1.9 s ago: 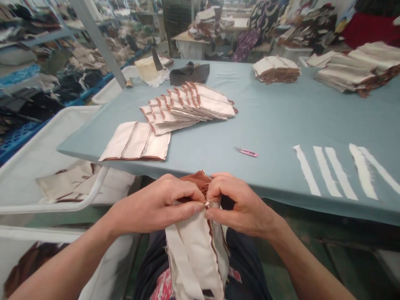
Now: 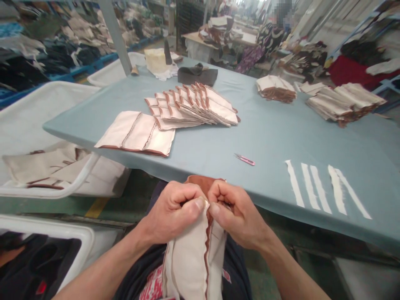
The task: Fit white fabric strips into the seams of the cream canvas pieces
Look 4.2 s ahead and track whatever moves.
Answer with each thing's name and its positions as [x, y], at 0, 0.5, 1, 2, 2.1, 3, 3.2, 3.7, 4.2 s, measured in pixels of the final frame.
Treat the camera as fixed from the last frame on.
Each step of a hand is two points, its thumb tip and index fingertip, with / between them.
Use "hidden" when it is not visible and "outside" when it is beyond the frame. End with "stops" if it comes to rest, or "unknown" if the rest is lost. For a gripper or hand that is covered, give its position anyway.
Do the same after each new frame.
cream canvas piece with brown lining: [196, 246] [204, 251] [205, 246] [206, 233] [202, 233] [195, 236] [193, 238] [191, 238] [197, 231]
left hand: [202, 201]/[194, 221] [214, 205]/[197, 224] [215, 208]/[205, 219] [221, 200]/[209, 206] [216, 202]/[207, 207] [192, 196]/[196, 203] [190, 197]/[192, 202] [198, 198]/[192, 207] [202, 191]/[199, 202]
right hand: [210, 207]/[216, 212] [212, 210]/[225, 218] [221, 205]/[224, 216] [220, 199]/[228, 208] [218, 198]/[227, 206] [210, 198]/[215, 204] [208, 199]/[215, 204] [202, 199]/[205, 205] [207, 198]/[202, 198]

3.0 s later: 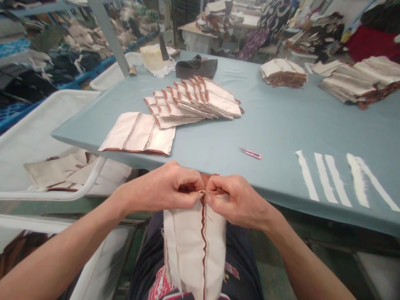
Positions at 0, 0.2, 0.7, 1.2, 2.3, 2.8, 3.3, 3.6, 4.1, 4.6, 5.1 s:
cream canvas piece with brown lining: [195, 238] [193, 240] [190, 239] [197, 232] [212, 234] [200, 235] [195, 239] [197, 242] [209, 230] [241, 239] [234, 241]
left hand: [190, 196]/[195, 203] [189, 197]/[191, 203] [196, 198]/[190, 207] [200, 191]/[197, 203] [201, 204]/[214, 201] [206, 200]/[196, 209] [202, 195]/[206, 203] [219, 204]/[196, 210] [186, 185]/[161, 201] [232, 214]/[222, 211] [236, 207]/[223, 216]
right hand: [210, 198]/[216, 203] [209, 198]/[215, 203] [202, 199]/[205, 205] [208, 198]/[203, 197] [221, 208]/[228, 215] [212, 209]/[217, 216] [212, 205]/[217, 216] [212, 207]/[220, 219] [235, 203]/[243, 206] [239, 216]/[243, 220] [232, 210]/[239, 208]

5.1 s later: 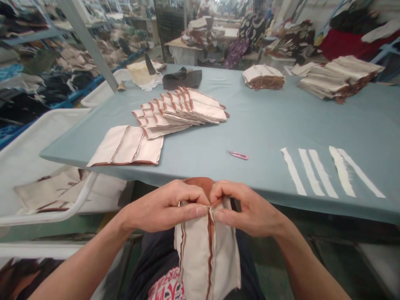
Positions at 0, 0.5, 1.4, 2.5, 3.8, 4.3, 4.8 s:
cream canvas piece with brown lining: [208, 244] [204, 247] [179, 248] [194, 248] hidden hidden [224, 196]
white fabric strip: [293, 171] [293, 171] [293, 171] [293, 171] [293, 171] [286, 172] [263, 162]
left hand: [208, 210]/[200, 221] [203, 211]/[200, 223] [188, 216]/[185, 227] [192, 207]/[177, 221] unknown
right hand: [206, 214]/[216, 211] [205, 211]/[216, 214] [191, 208]/[193, 215] [184, 213]/[198, 212] [291, 160]/[295, 159] [283, 153]/[288, 151] [265, 159]/[264, 161]

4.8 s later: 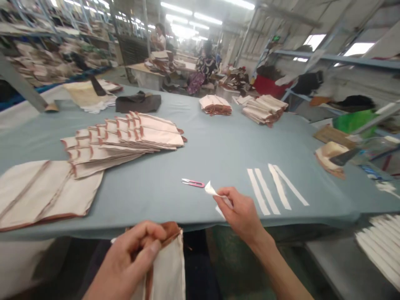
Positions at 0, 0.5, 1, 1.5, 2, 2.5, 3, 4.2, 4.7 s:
cream canvas piece with brown lining: [164, 265] outside outside outside outside outside outside outside outside
white fabric strip: [216, 196] [150, 248] [129, 281] outside outside outside outside [130, 261] [122, 263]
left hand: [157, 239]/[157, 247] [139, 274]/[147, 267] [105, 287]/outside outside outside outside outside outside outside
right hand: [214, 196]/[215, 196] [150, 263]/[153, 266] [132, 272]/[137, 252] [129, 288]/outside [132, 298]/[130, 299] [143, 278]/outside [155, 242]/[158, 247] [124, 259]/[124, 265] [109, 270]/[113, 274]

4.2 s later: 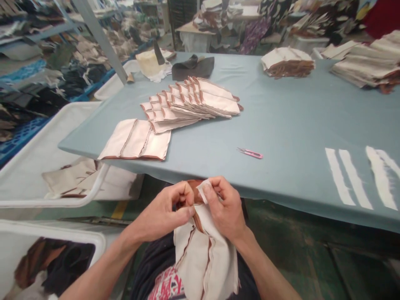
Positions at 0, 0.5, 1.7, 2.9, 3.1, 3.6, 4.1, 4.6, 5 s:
cream canvas piece with brown lining: [205, 248] [205, 247] [203, 242] [194, 219] [193, 221] [191, 209] [184, 201] [182, 207] [190, 229]
white fabric strip: [204, 191] [205, 188] [209, 218] [213, 209] [213, 210] [213, 209] [202, 199] [199, 230] [204, 249]
left hand: [196, 211]/[187, 209] [198, 205]/[194, 215] [202, 204]/[201, 226] [195, 199]/[186, 215] [196, 196]/[186, 214] [200, 207]/[201, 209] [190, 208]/[192, 215] [191, 208]/[186, 220] [192, 212]/[189, 214]
right hand: [204, 186]/[203, 191] [202, 186]/[203, 191] [210, 208]/[212, 221] [205, 200]/[206, 207] [203, 200]/[204, 205] [204, 199]/[205, 203] [196, 203]/[203, 208] [192, 204]/[204, 212] [200, 198]/[210, 217]

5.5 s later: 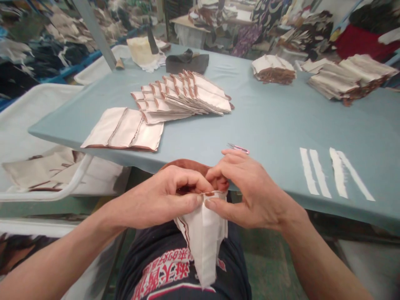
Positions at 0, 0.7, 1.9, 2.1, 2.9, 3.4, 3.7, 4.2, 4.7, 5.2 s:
cream canvas piece with brown lining: [199, 218] [204, 224] [221, 233] [217, 232] [199, 232] [199, 232] [196, 231] [194, 230] [189, 230] [191, 226]
white fabric strip: [208, 238] [194, 238] [206, 238] [201, 238] [181, 243] [192, 236] [193, 237] [190, 240] [182, 242] [190, 232]
left hand: [202, 204]/[213, 211] [187, 195]/[192, 200] [196, 198]/[205, 199] [196, 198]/[196, 207] [199, 202]/[187, 211] [197, 177]/[190, 211] [210, 188]/[183, 213] [197, 205]/[183, 223] [184, 201]/[168, 217] [198, 209]/[173, 222]
right hand: [203, 198]/[209, 192] [197, 193]/[210, 199] [213, 203]/[218, 208] [214, 201]/[213, 210] [197, 205]/[204, 216] [203, 205]/[208, 217] [205, 207]/[209, 217] [203, 211]/[205, 217] [188, 197]/[203, 216] [190, 207]/[212, 216]

